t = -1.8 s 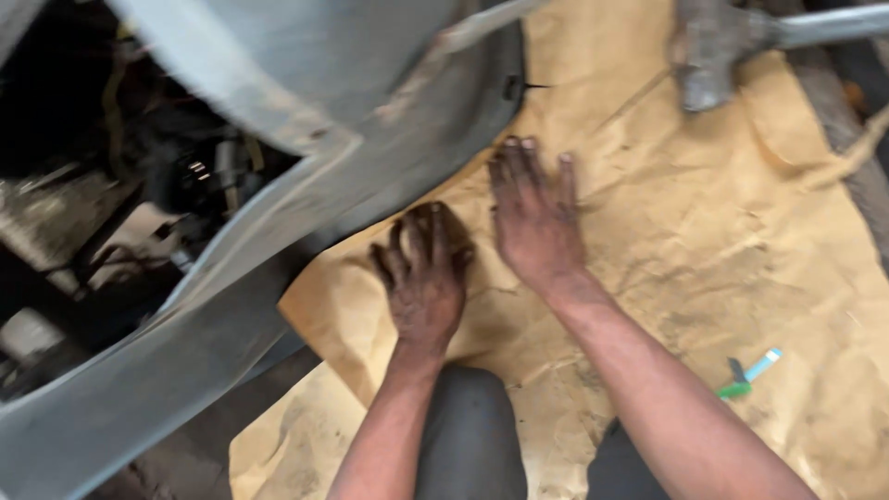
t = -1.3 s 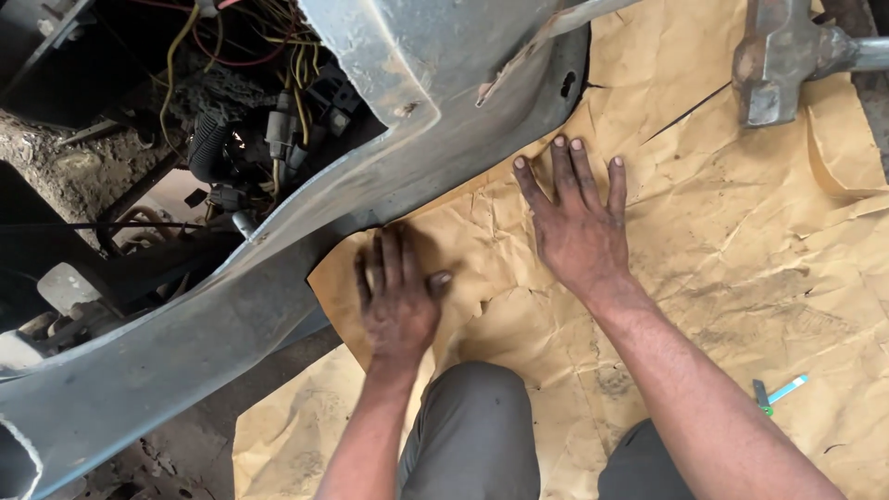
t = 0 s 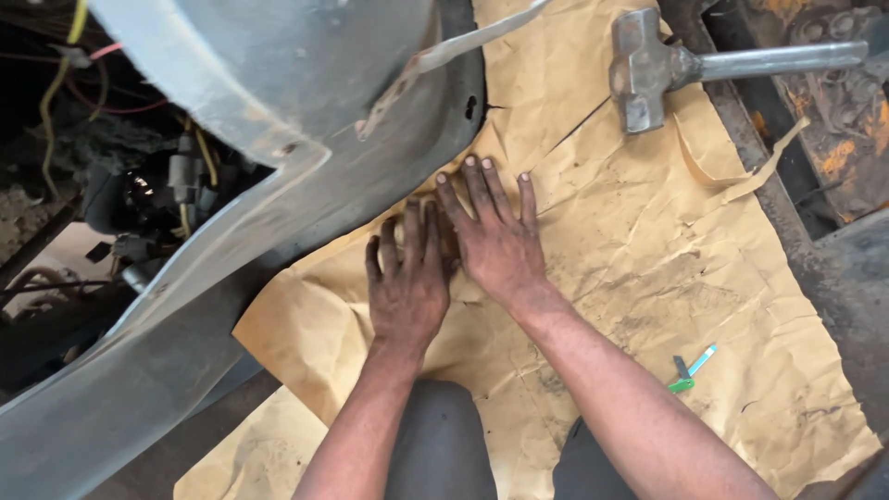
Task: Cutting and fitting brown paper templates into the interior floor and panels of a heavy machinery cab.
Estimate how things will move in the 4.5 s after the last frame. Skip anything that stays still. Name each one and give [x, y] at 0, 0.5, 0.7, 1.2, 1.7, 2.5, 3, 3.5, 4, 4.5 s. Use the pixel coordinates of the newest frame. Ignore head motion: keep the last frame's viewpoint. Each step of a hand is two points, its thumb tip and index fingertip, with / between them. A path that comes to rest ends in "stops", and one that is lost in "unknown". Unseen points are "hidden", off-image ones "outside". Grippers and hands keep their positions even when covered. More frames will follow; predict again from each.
green-handled knife: [681, 381] [681, 381] [681, 381] [724, 393] [524, 170] [521, 159] [520, 156] [523, 152] [518, 157] [515, 151]
curved brown paper template: [382, 278] [380, 255] [401, 259] [429, 261] [396, 261] [402, 260] [398, 261] stops
left hand: [451, 258]/[429, 210] [451, 250]/[435, 188] [452, 233]/[444, 190] [460, 209]/[503, 164] [459, 202]/[499, 147] [465, 195]/[497, 145] [464, 196]/[497, 146] [462, 198]/[494, 147] stops
right hand: [466, 223]/[446, 176] [554, 323]/[562, 288] [682, 395]/[692, 392] [715, 391]/[718, 395] [537, 160]/[519, 170] [528, 150]/[519, 165] [527, 143]/[520, 160] [526, 136]/[521, 149] [522, 149]/[520, 154] [512, 153]/[507, 158]

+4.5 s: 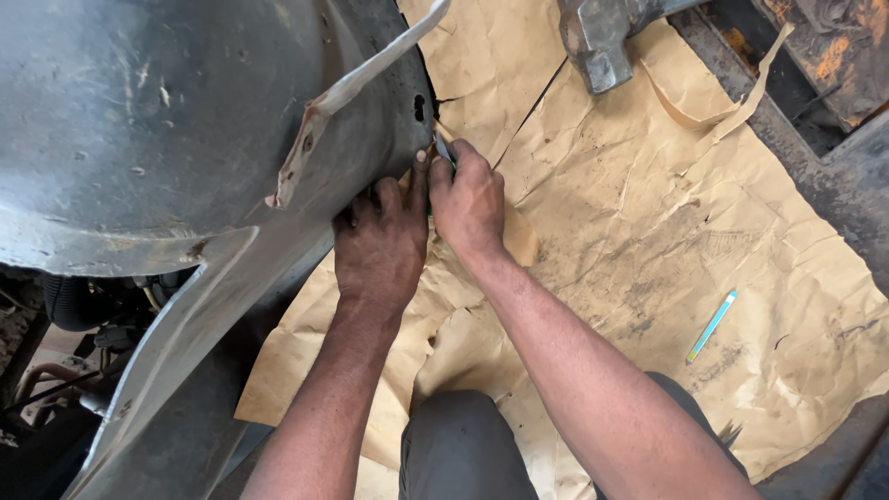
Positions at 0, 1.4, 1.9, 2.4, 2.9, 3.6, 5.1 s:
green-handled knife: [443, 156] [446, 188] [451, 175] [445, 171] [446, 204] hidden hidden
curved brown paper template: [354, 299] [372, 314] [383, 276] [397, 254] [425, 255] [412, 261] [457, 230]
left hand: [406, 216]/[416, 157] [404, 283]/[401, 212] [407, 300]/[410, 213] [404, 282]/[411, 208] [453, 106]/[451, 109] [439, 105]/[445, 94] [450, 119]/[443, 104]
right hand: [442, 157]/[442, 163] [443, 168]/[443, 175] [449, 165]/[456, 157] [446, 164]/[448, 166] [453, 160]/[447, 163] [453, 164]/[445, 161] [415, 206]/[411, 195]

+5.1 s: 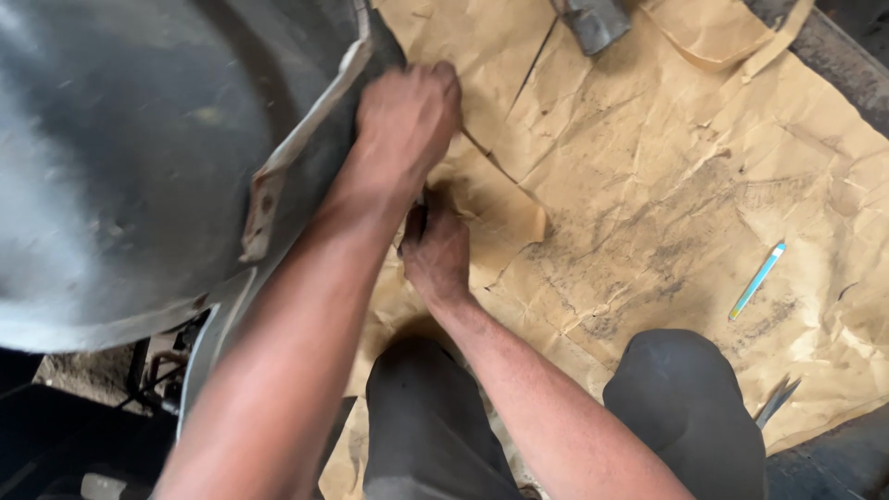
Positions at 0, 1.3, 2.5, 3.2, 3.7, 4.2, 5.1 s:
curved brown paper template: [465, 222] [476, 215] [470, 222] [461, 231] [462, 236] [453, 240] [451, 245]
left hand: [442, 104]/[431, 88] [424, 134]/[424, 95] [406, 174]/[434, 93] [418, 160]/[431, 94] [415, 165]/[431, 94] [417, 156]/[432, 91] [405, 231]/[399, 193]
right hand: [416, 208]/[414, 193] [395, 205]/[409, 199] [384, 251]/[394, 247] [377, 268]/[383, 266] [373, 264]/[380, 263] [353, 288]/[363, 294] [343, 297]/[358, 278]

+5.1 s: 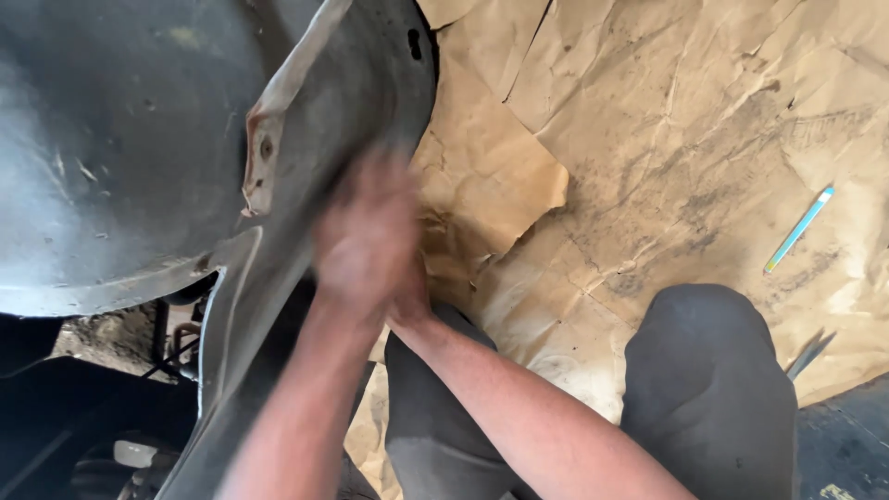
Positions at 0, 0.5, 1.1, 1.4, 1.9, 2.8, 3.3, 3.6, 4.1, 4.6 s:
curved brown paper template: [458, 208] [426, 214] [418, 211] [421, 214] [421, 211] [422, 256] [423, 247] [416, 245] [401, 261] [407, 267]
left hand: [409, 193]/[403, 151] [360, 224]/[353, 223] [342, 228]/[337, 222] [346, 225]/[336, 196] [358, 220]/[351, 208] [360, 351]/[353, 341] [363, 254]/[354, 232] [362, 259]/[351, 240] [343, 289]/[336, 275] [338, 285]/[333, 274]
right hand: [347, 263]/[363, 243] [362, 262]/[368, 244] [363, 244]/[362, 241] [361, 241]/[363, 223] [347, 257]/[357, 240] [364, 262]/[365, 264] [362, 276]/[371, 245] [372, 279]/[381, 252] [361, 298]/[364, 264] [356, 293]/[365, 293]

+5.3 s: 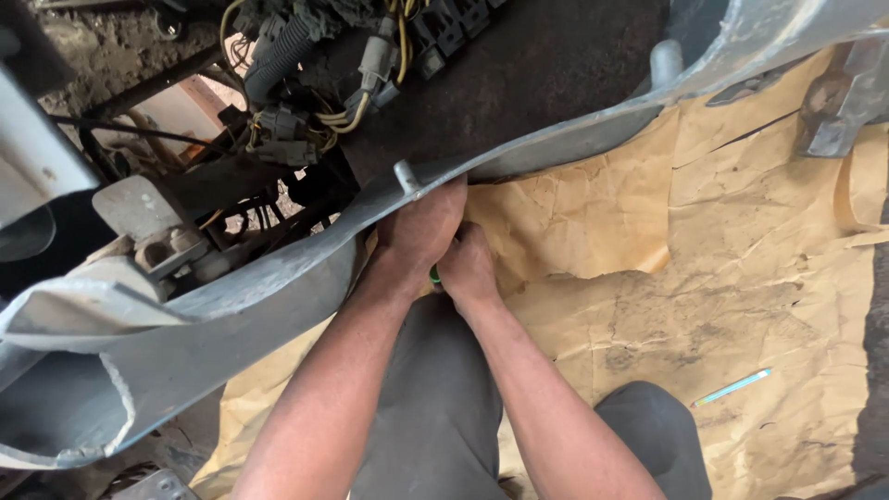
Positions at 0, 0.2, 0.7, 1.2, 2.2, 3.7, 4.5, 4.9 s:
green-handled knife: [436, 275] [443, 263] [460, 231] [462, 235] [728, 480] hidden hidden hidden
curved brown paper template: [521, 233] [516, 232] [499, 229] [516, 239] [479, 233] [479, 233] [446, 244] [404, 388]
left hand: [437, 186]/[438, 186] [436, 205]/[440, 179] [429, 269]/[427, 236] [425, 272]/[419, 233] [380, 304]/[382, 284] [354, 405]/[316, 359] [331, 322]/[312, 302] outside
right hand: [434, 229]/[438, 236] [428, 244]/[438, 241] [452, 244]/[454, 240] [457, 249]/[457, 239] [722, 493]/[713, 484] outside [632, 484]/[646, 465] [620, 490]/outside

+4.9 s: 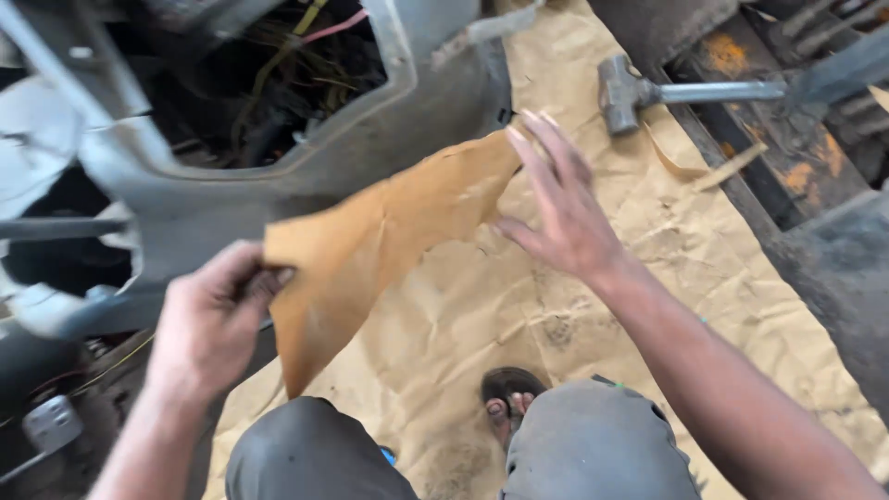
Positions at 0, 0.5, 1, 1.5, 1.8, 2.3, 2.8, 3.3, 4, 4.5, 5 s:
curved brown paper template: [382, 243] [356, 301] [376, 327] [355, 306] [356, 311] [341, 309] [336, 304] [346, 300] [332, 307] [343, 318] [316, 319]
red-handled scissors: [607, 467] [607, 467] [607, 467] [607, 467] [607, 467] [607, 467] [607, 467] [607, 467] [607, 467] [607, 467] [579, 474]
left hand: [286, 273]/[287, 257] [243, 261]/[246, 242] [288, 283]/[284, 257] [438, 355]/[416, 315] [439, 354]/[416, 317] [471, 352]/[471, 338] [474, 351]/[471, 345] [470, 355]/[468, 348] [446, 373]/[443, 359] [390, 361]/[374, 371] [365, 376]/[352, 382]
right hand: [499, 221]/[519, 137] [478, 278]/[459, 260] [459, 299]/[454, 289] [484, 319]/[468, 303] [494, 316]/[484, 302] [479, 326]/[467, 304] [477, 326]/[474, 305] [482, 340]/[473, 316] [573, 471]/[582, 493] outside outside

